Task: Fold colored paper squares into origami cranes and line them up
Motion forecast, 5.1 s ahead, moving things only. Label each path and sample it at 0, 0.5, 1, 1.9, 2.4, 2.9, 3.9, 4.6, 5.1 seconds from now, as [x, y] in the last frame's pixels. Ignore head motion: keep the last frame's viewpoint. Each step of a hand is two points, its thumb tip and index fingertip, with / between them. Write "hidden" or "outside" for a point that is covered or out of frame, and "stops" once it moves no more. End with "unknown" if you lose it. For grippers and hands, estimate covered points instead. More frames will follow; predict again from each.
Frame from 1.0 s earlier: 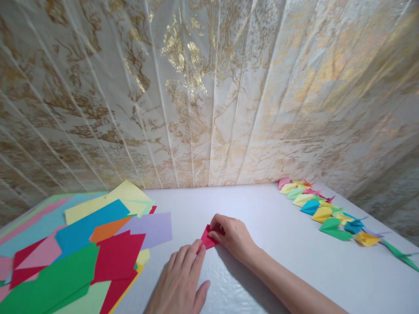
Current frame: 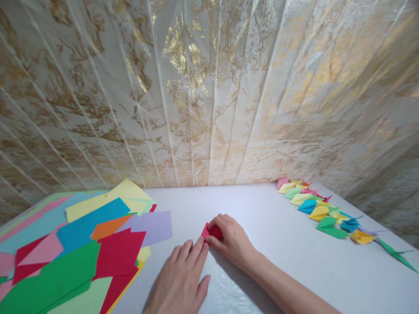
red origami paper: [210, 233] [210, 233] [211, 235] [214, 252] [208, 245] [208, 241] [211, 239] [210, 242] [212, 238]
left hand: [199, 270]/[208, 246] [206, 269]/[203, 251] [198, 274]/[196, 255] [196, 278]/[211, 239] [196, 267]/[201, 260] [210, 287]/[209, 254] [209, 290]/[210, 253] [200, 280]/[200, 260] [199, 269]/[207, 243]
right hand: [210, 236]/[209, 232] [218, 240]/[211, 228] [234, 230]/[222, 221] [228, 245]/[222, 251] [214, 240]/[216, 245] [213, 236]/[212, 236] [215, 241]/[208, 232] [227, 247]/[211, 227] [226, 244]/[215, 236]

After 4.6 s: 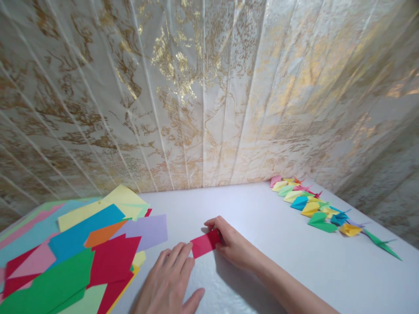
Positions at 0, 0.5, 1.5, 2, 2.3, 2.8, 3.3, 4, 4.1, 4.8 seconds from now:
red origami paper: [206, 243] [207, 239] [205, 237] [201, 233] [201, 234] [201, 234] [201, 233] [203, 232] [201, 234] [201, 231]
left hand: [196, 282]/[195, 262] [195, 271]/[201, 245] [197, 253]/[201, 257] [199, 275]/[204, 243] [201, 277]/[202, 245] [200, 277]/[204, 244] [202, 278]/[204, 245] [199, 278]/[199, 250] [196, 273]/[194, 251] [187, 244]/[182, 217]
right hand: [223, 247]/[206, 229] [221, 245]/[210, 237] [213, 246]/[210, 247] [206, 228]/[202, 229] [204, 227]/[201, 226] [204, 226]/[201, 226] [204, 226]/[201, 226] [210, 238]/[199, 223] [217, 235]/[201, 220] [207, 234]/[205, 228]

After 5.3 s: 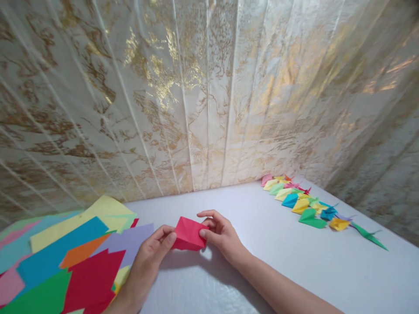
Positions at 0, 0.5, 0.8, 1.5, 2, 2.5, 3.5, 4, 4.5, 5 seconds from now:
red origami paper: [189, 235] [178, 257] [173, 274] [184, 256] [179, 253] [181, 254] [183, 259] [183, 264] [173, 244] [186, 237]
left hand: [178, 231]/[182, 237] [178, 237]/[176, 253] [183, 240]/[182, 249] [182, 245]/[184, 253] [179, 239]/[180, 246] [181, 241]/[180, 251] [183, 245]/[181, 256] [183, 247]/[181, 260] [170, 234]/[170, 243] [188, 247]/[189, 254]
right hand: [198, 234]/[197, 220] [188, 251]/[185, 246] [181, 265]/[184, 267] [189, 249]/[190, 244] [186, 254]/[191, 253] [189, 248]/[194, 251] [187, 251]/[188, 256] [186, 253]/[186, 264] [191, 250]/[189, 251] [194, 248]/[195, 256]

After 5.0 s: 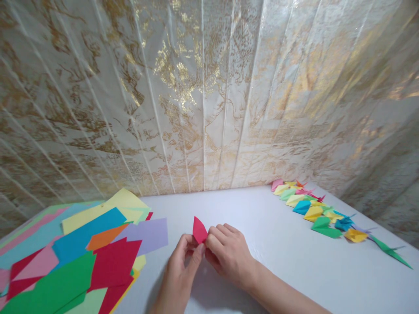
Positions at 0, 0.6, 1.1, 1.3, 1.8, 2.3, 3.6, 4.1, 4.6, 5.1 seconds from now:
red origami paper: [200, 232] [206, 237] [205, 235] [206, 231] [206, 233] [202, 239] [203, 243] [211, 233] [215, 252] [216, 248]
left hand: [201, 242]/[202, 249] [194, 240]/[199, 246] [193, 240]/[198, 245] [192, 241]/[199, 245] [189, 241]/[198, 242] [191, 243]/[196, 250] [206, 244]/[205, 255] [206, 253]/[204, 268] [200, 263]/[220, 256] [196, 269]/[220, 258]
right hand: [207, 243]/[207, 251] [209, 234]/[204, 226] [207, 237]/[200, 229] [210, 230]/[207, 228] [205, 239]/[206, 218] [204, 237]/[203, 240] [204, 232]/[206, 241] [209, 223]/[210, 231] [216, 235]/[208, 229] [221, 251]/[218, 253]

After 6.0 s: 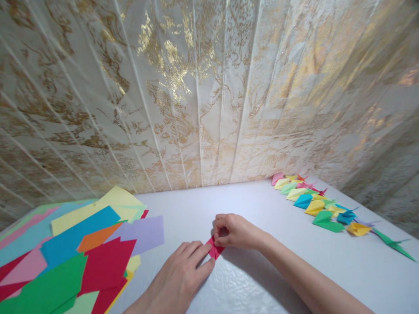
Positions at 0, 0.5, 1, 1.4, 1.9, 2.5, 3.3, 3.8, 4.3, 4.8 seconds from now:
red origami paper: [215, 249] [214, 248] [214, 249] [213, 246] [216, 245] [209, 249] [208, 246] [206, 248] stops
left hand: [202, 269]/[216, 265] [202, 272]/[220, 259] [197, 271]/[222, 259] [198, 268]/[221, 261] [208, 288]/[221, 256] [202, 266]/[214, 250] [201, 248]/[206, 258] [199, 253]/[205, 259] [199, 252]/[204, 260] [199, 247]/[201, 256]
right hand: [218, 243]/[217, 244] [219, 243]/[217, 245] [218, 241]/[217, 238] [220, 246]/[218, 234] [221, 239]/[217, 232] [218, 251]/[212, 246] [221, 253]/[208, 260] [223, 254]/[207, 260] [222, 261]/[206, 265] [223, 263]/[206, 263]

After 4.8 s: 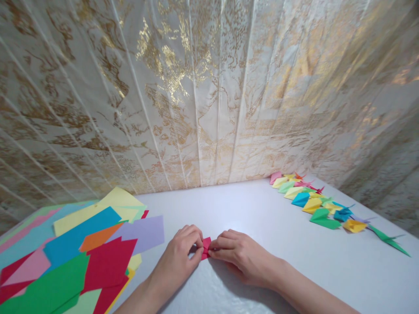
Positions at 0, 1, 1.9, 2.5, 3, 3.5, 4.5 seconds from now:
left hand: [199, 245]/[200, 254] [199, 242]/[198, 251] [201, 242]/[199, 251] [199, 245]/[203, 249] [194, 248]/[203, 244] [197, 250]/[203, 248] [192, 270]/[214, 264]
right hand: [222, 260]/[206, 261] [216, 264]/[214, 267] [216, 264]/[208, 263] [213, 265]/[204, 263] [220, 259]/[217, 266] [224, 257]/[213, 258] [211, 252]/[209, 255]

